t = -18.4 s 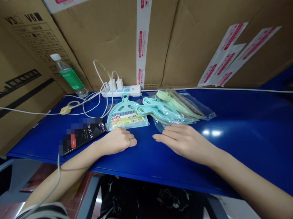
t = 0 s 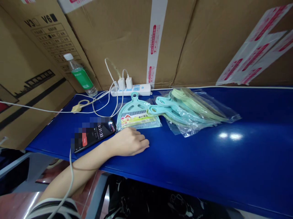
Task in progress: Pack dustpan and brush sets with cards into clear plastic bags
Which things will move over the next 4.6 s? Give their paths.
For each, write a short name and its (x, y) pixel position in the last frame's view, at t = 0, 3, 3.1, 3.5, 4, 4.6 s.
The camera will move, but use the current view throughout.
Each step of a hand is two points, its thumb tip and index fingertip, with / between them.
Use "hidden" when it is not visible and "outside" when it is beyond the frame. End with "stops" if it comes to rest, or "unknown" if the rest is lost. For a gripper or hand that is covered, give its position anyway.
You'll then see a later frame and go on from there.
pile of bagged dustpan sets: (191, 109) (191, 109) (191, 109) (201, 106) (228, 104) (244, 107)
light blue dustpan and brush set: (137, 114) (137, 114) (137, 114) (136, 112) (139, 114) (147, 125)
yellow printed label card: (138, 120) (138, 120) (138, 120) (142, 117) (142, 119) (150, 131)
clear plastic bag: (139, 117) (139, 117) (139, 117) (139, 115) (142, 117) (151, 133)
left hand: (150, 145)/(140, 147) (147, 135)/(141, 137) (144, 130)/(139, 132) (138, 129)/(138, 123) (135, 131)/(141, 129) (133, 121)/(133, 117)

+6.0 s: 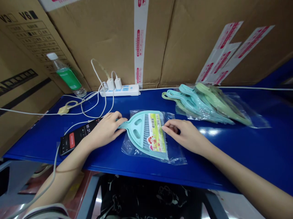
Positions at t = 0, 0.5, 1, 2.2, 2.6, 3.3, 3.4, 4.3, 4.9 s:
light blue dustpan and brush set: (146, 132) (145, 132) (145, 132) (145, 130) (140, 134) (137, 137) (136, 138) (136, 127) (149, 119)
yellow printed label card: (157, 133) (156, 133) (157, 132) (161, 130) (174, 120) (149, 104) (148, 103) (127, 103) (127, 103)
clear plastic bag: (153, 137) (153, 138) (154, 137) (154, 137) (149, 140) (145, 142) (144, 143) (143, 131) (153, 122)
left hand: (125, 128)/(128, 122) (124, 128)/(128, 122) (125, 128)/(127, 122) (126, 128)/(127, 124) (120, 128)/(124, 126) (115, 129)/(129, 123) (113, 129)/(128, 124) (110, 122)/(126, 115) (123, 134)/(139, 134)
right hand: (162, 126)/(167, 134) (161, 125)/(165, 132) (160, 122)/(164, 129) (160, 130)/(162, 120) (177, 119)/(174, 110) (152, 102)/(148, 99) (149, 102)/(145, 101) (155, 124)/(155, 125) (161, 118)/(153, 112)

